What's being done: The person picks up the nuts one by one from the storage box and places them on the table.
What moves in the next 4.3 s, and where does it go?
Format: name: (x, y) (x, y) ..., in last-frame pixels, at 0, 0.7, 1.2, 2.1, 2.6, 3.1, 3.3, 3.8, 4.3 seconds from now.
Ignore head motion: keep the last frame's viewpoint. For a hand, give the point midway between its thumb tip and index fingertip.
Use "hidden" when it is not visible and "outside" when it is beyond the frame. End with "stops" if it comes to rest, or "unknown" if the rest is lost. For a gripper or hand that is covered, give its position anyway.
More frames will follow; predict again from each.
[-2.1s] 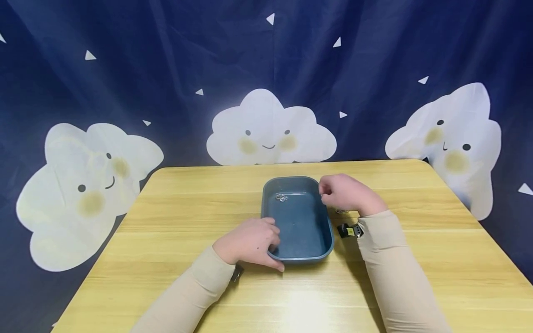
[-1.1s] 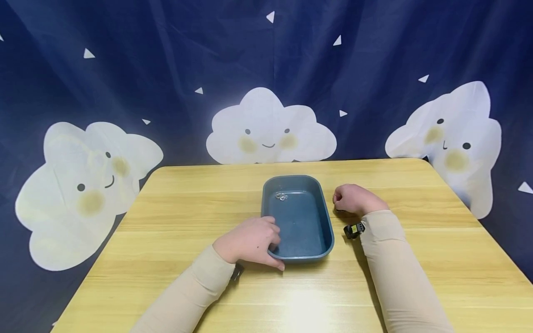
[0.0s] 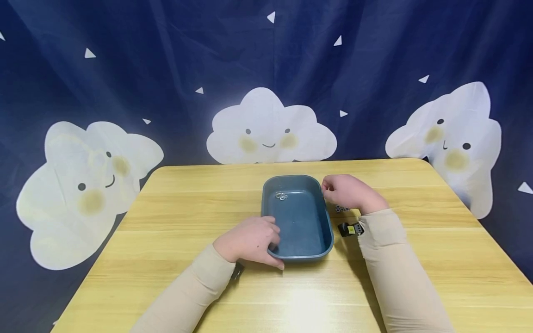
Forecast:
right hand: (324, 193) (297, 195) (284, 200) (287, 203) (290, 207) (293, 211) (293, 214) (294, 217) (293, 211)

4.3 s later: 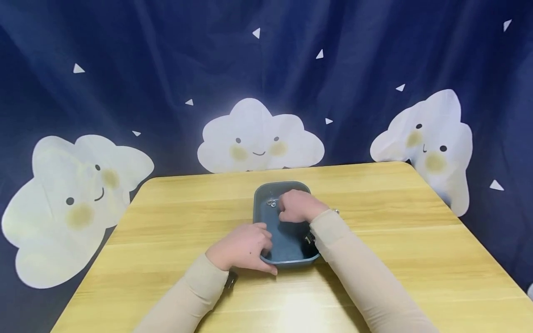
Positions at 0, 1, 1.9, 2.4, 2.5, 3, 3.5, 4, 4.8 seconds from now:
right hand: (284, 216) (299, 203) (331, 204) (334, 208) (334, 208) (331, 204) (320, 194) (300, 197) (274, 203)

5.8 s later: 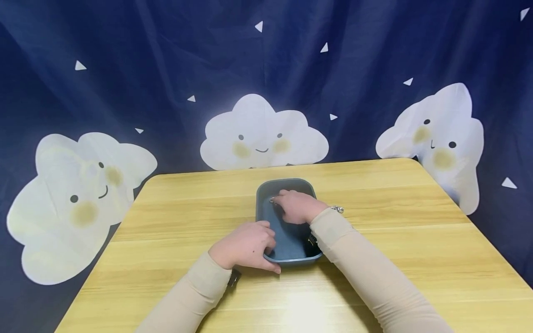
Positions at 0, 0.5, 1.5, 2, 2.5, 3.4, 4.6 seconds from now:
right hand: (276, 209) (283, 213) (288, 221) (285, 221) (288, 213) (317, 200) (341, 204)

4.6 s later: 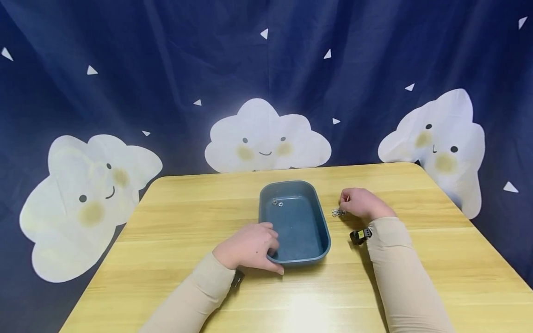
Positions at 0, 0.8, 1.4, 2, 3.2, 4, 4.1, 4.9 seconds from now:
right hand: (344, 207) (344, 208) (335, 199) (313, 202) (280, 205) (281, 211) (282, 212) (288, 218)

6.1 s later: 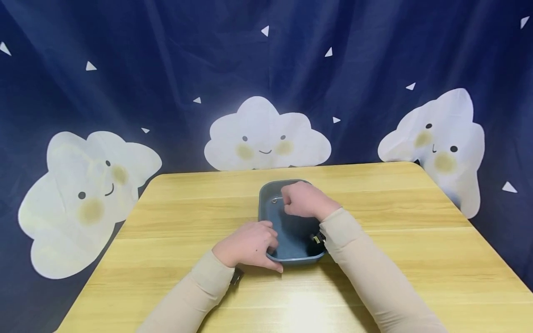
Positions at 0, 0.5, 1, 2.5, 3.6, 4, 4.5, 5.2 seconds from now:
small silver hex nut: hidden hidden (322, 201) (342, 206) hidden hidden hidden hidden
right hand: (287, 206) (301, 200) (323, 200) (344, 206) (329, 199) (308, 198) (284, 200) (274, 206)

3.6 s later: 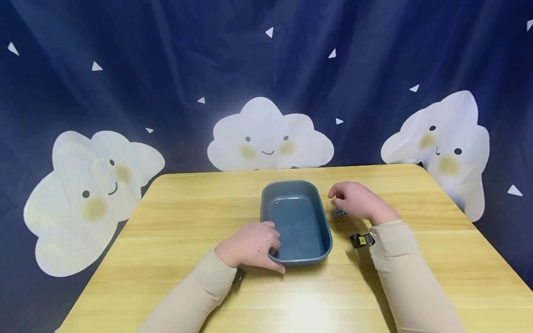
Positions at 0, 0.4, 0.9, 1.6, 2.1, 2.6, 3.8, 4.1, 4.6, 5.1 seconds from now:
small silver hex nut: (277, 202) (277, 202) (277, 202) (277, 202) hidden hidden hidden hidden hidden (333, 201)
right hand: (331, 200) (311, 199) (287, 201) (276, 207) (275, 210) (278, 213) (285, 217) (287, 211) (309, 204) (336, 202)

